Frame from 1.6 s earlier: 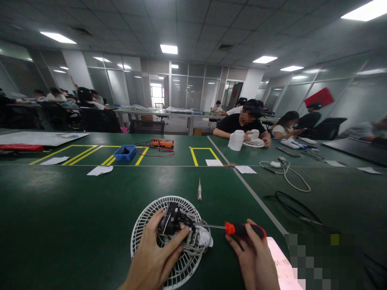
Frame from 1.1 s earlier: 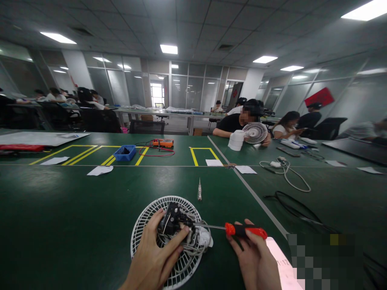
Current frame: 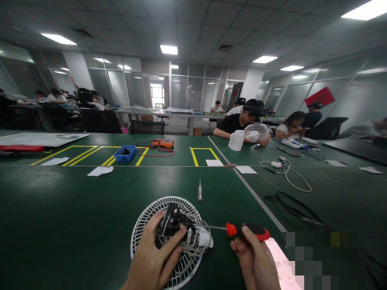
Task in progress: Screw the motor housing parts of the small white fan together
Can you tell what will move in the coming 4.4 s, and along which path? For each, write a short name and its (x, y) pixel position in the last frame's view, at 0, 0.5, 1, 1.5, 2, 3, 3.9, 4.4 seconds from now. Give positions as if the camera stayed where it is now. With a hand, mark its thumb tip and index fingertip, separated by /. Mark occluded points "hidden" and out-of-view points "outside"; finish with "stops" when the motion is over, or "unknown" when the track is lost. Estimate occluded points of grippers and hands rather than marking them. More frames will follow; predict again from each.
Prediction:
left hand: (173, 244)/(184, 228) (166, 235)/(171, 225) (172, 242)/(181, 227) (170, 240)/(175, 226) (168, 238)/(175, 225) (168, 240)/(175, 226) (168, 239)/(183, 225) (169, 241)/(182, 227)
right hand: (241, 223)/(246, 234) (240, 221)/(243, 227) (238, 222)/(241, 226) (235, 224)/(237, 225) (239, 224)/(240, 222) (236, 225)/(239, 216) stops

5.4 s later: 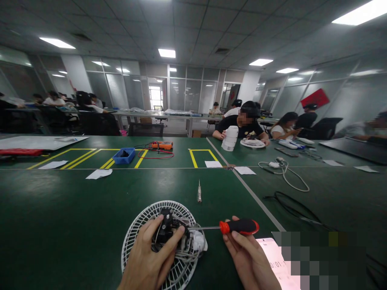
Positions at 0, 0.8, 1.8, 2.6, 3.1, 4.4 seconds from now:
right hand: (233, 226)/(236, 218) (235, 229)/(240, 215) (241, 226)/(242, 217) (239, 221)/(244, 212) (240, 222)/(246, 211) (239, 226)/(237, 214)

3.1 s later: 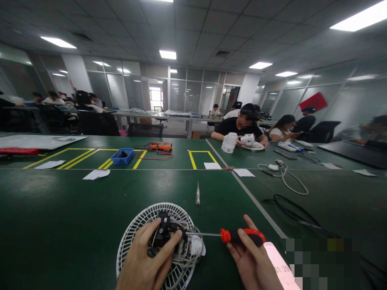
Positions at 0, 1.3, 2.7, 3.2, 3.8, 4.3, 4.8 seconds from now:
right hand: (239, 226)/(245, 215) (237, 231)/(236, 218) (237, 226)/(236, 219) (241, 225)/(237, 220) (243, 225)/(239, 223) (241, 226)/(239, 224) (240, 233)/(242, 223)

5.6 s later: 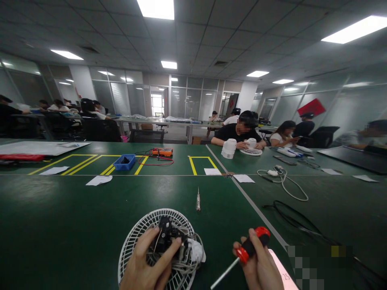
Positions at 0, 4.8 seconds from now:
white fan grille with motor: (159, 246) (48, 253)
red and black screwdriver: (242, 255) (224, 236)
right hand: (244, 230)/(249, 235) (229, 257)/(215, 233)

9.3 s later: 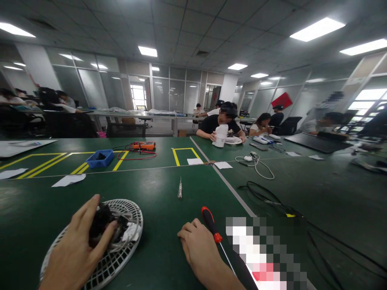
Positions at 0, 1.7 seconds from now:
white fan grille with motor: (100, 239) (149, 230)
left hand: (116, 220)/(102, 194) (150, 281)/(166, 269)
right hand: (182, 237)/(176, 243) (164, 269)/(159, 260)

